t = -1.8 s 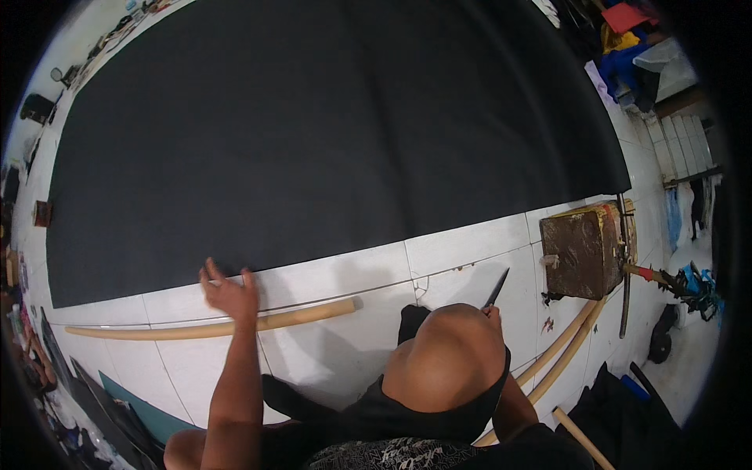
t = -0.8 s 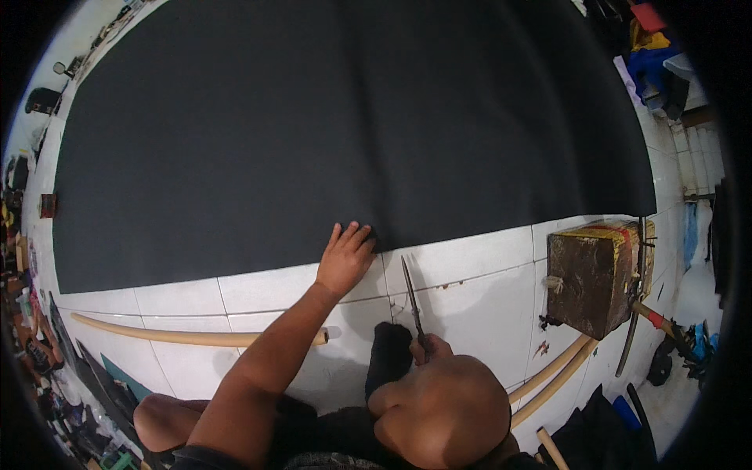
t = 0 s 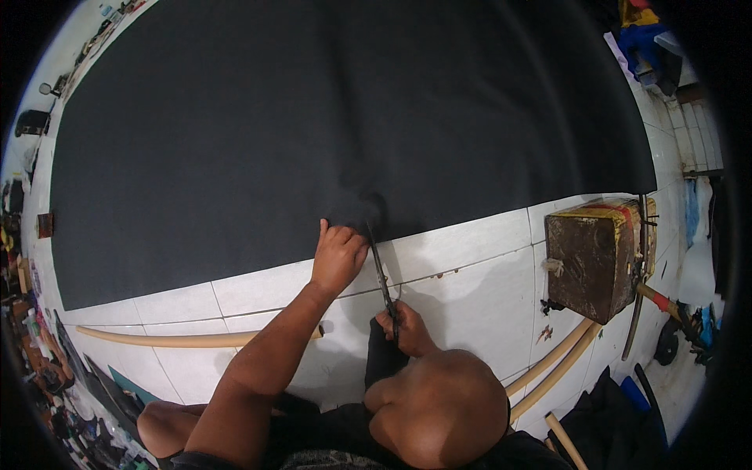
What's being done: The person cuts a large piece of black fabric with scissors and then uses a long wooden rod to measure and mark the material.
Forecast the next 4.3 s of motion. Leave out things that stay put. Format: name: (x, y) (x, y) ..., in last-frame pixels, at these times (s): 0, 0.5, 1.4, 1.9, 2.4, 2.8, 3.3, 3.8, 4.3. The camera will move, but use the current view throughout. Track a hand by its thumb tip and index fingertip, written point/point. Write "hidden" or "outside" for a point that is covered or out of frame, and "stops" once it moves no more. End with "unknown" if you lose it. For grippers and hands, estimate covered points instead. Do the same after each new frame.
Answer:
large black scissors: (384, 284) (382, 277) (362, 191) (355, 152) (339, 98) (330, 68) (326, 44) (326, 37) (317, 10)
left hand: (363, 247)/(363, 241) (363, 248)/(363, 245) (357, 262)/(362, 243) (359, 268)/(363, 244) (359, 276)/(361, 250) (362, 280)/(362, 251) (313, 102)/(295, 82) (320, 105)/(296, 86) (324, 131)/(299, 111)
right hand: (376, 314)/(387, 321) (377, 308)/(386, 317) (355, 218)/(367, 238) (348, 173)/(361, 195) (330, 113)/(344, 137) (320, 80)/(334, 101) (314, 55)/(327, 75) (316, 48)/(330, 66) (306, 20)/(320, 34)

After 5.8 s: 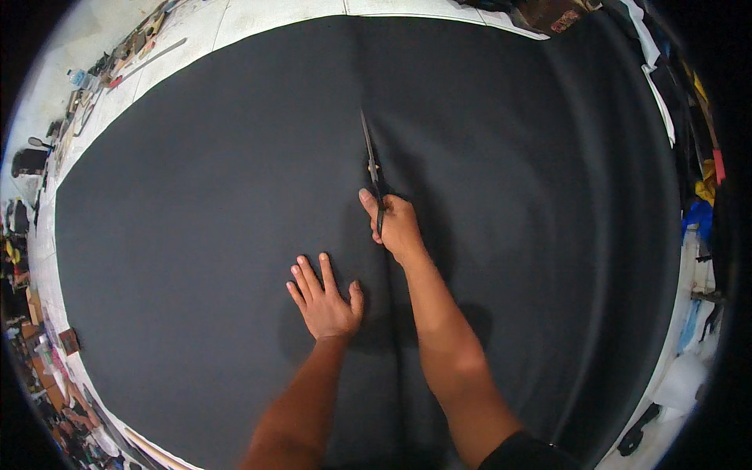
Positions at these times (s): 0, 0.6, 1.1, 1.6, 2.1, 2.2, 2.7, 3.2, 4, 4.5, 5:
large black scissors: (374, 169) (349, 68) (368, 23) (479, 402) (483, 401) (488, 428) outside outside stops
large black fabric sheet on a roll: (388, 235) (388, 235) (388, 235) (388, 235) (388, 235) (388, 235) (388, 235) (388, 235) (575, 417) (663, 416) hidden
left hand: (352, 283)/(319, 255) (354, 295)/(322, 267) (360, 293)/(328, 264) (353, 278)/(320, 251) (345, 381)/(334, 363) (350, 445)/(347, 431) outside outside outside outside/(603, 457) unknown
right hand: (360, 189)/(375, 217) (343, 97)/(360, 122) (358, 51)/(368, 75) (460, 409)/(486, 403) (464, 395)/(485, 389) (465, 418)/(483, 410) outside outside outside unknown

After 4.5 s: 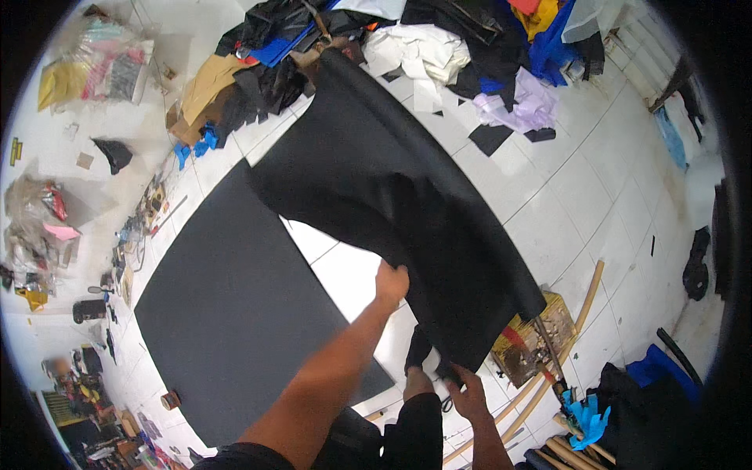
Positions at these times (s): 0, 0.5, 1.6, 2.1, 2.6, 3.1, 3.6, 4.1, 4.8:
large black fabric sheet on a roll: (405, 206) (377, 183) (318, 259) (240, 324) (216, 338) (196, 346) (165, 365) (176, 367) (219, 362)
left hand: (403, 263)/(393, 254) (326, 218)/(350, 220) (154, 285)/(164, 285) (127, 333)/(136, 333) (114, 347)/(120, 344) (107, 355)/(110, 350) (107, 364)/(112, 363) (102, 371)/(103, 367) (124, 370)/(129, 369)
right hand: (445, 383)/(452, 363) (405, 357)/(417, 332) (247, 443)/(256, 445) (213, 454)/(220, 456) (195, 448)/(199, 449) (164, 441)/(167, 442) (157, 444)/(159, 446) (146, 443)/(148, 443) (170, 435)/(172, 434)

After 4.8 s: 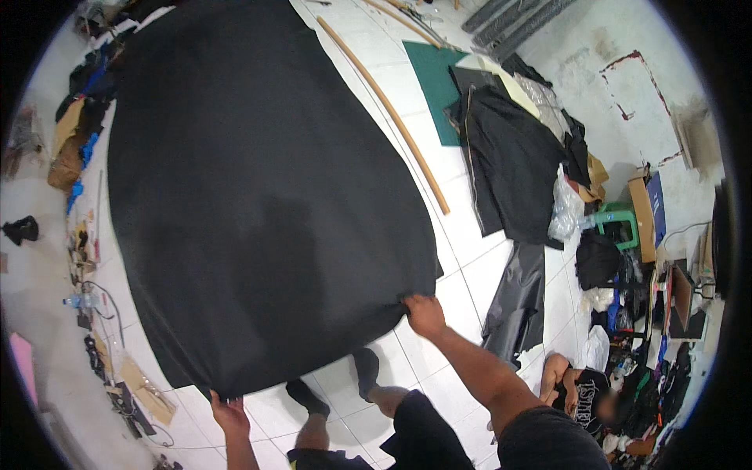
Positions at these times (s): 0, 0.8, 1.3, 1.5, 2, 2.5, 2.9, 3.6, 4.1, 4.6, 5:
large black fabric sheet on a roll: (259, 182) (261, 205) (249, 202) (245, 202) (270, 223) (286, 217) (293, 231) (292, 227) (301, 230) (308, 242) (290, 256)
round concrete-filled can weight: (314, 312) (314, 312) (319, 311) (318, 309) (330, 361) stops
left hand: (209, 390)/(217, 380) (224, 322)/(234, 324) (232, 333)/(242, 334) (235, 328)/(243, 329) (232, 328)/(240, 330) (217, 332)/(221, 332) (228, 347)/(231, 349) (228, 353)/(231, 353) (231, 357)/(234, 356) (232, 359)/(234, 357) (240, 357)/(240, 354)
right hand: (414, 310)/(407, 302) (394, 261)/(387, 248) (325, 318)/(324, 302) (319, 317)/(321, 306) (330, 366)/(326, 356) (373, 270)/(380, 269) (408, 270)/(417, 273) (426, 277)/(431, 281) (445, 257)/(451, 258) (446, 255)/(450, 256) (450, 254)/(458, 251)

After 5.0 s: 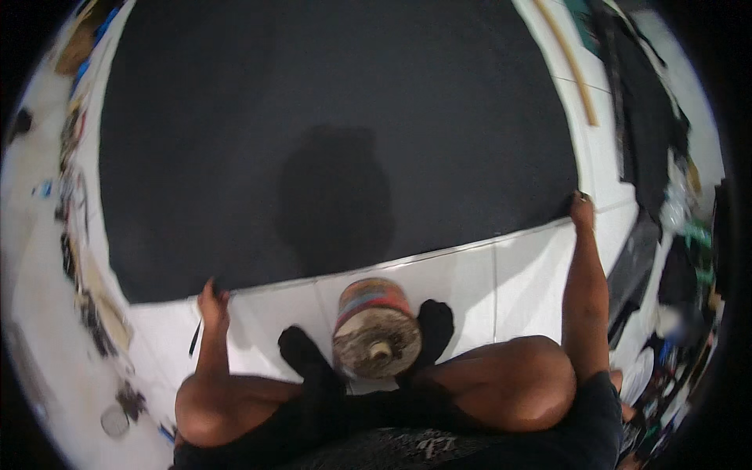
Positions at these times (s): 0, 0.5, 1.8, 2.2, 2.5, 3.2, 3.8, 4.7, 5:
large black fabric sheet on a roll: (329, 117) (277, 130) (303, 105) stops
round concrete-filled can weight: (376, 333) (376, 333) (376, 333) (376, 333) (376, 333) (374, 249) (362, 234) stops
left hand: (212, 284)/(214, 279) (200, 284)/(206, 291) (249, 289)/(237, 267) (259, 286)/(253, 266) (255, 290)/(248, 268) (253, 291)/(245, 272) (299, 359)/(288, 332) unknown
right hand: (565, 189)/(571, 191) (444, 229)/(450, 206) (453, 226)/(455, 202) (444, 229)/(448, 205) (388, 342)/(384, 312) (380, 276)/(393, 258) (469, 393)/(470, 356) (696, 193)/(688, 200) (670, 84)/(668, 96)

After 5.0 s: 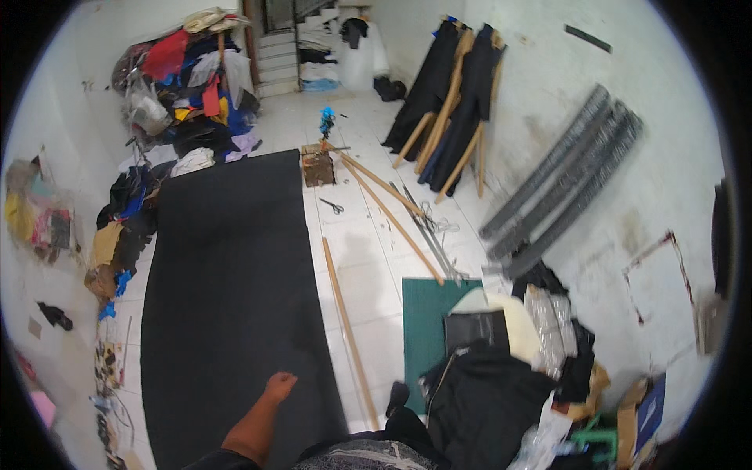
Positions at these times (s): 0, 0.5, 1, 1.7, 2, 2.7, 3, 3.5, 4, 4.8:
large black fabric sheet on a roll: (235, 300) (235, 300) (235, 300) (235, 300) (235, 300) (275, 218) (276, 235) (276, 243) (275, 245) (269, 249)
left hand: (294, 380)/(291, 380) (323, 350)/(320, 355) (320, 214)/(319, 222) (325, 242)/(314, 247) (316, 253)/(308, 253) (315, 253)/(308, 252) (315, 252)/(308, 253) (316, 253)/(307, 255) (316, 253)/(306, 255) (317, 263)/(311, 269)
right hand: (439, 469)/outside (476, 228)/(477, 231) (364, 207)/(368, 209) (316, 191)/(319, 192) (299, 185)/(305, 186) (286, 198)/(291, 203) (287, 195)/(292, 201) (301, 198)/(305, 198) (303, 197)/(307, 195) (297, 217)/(290, 213)

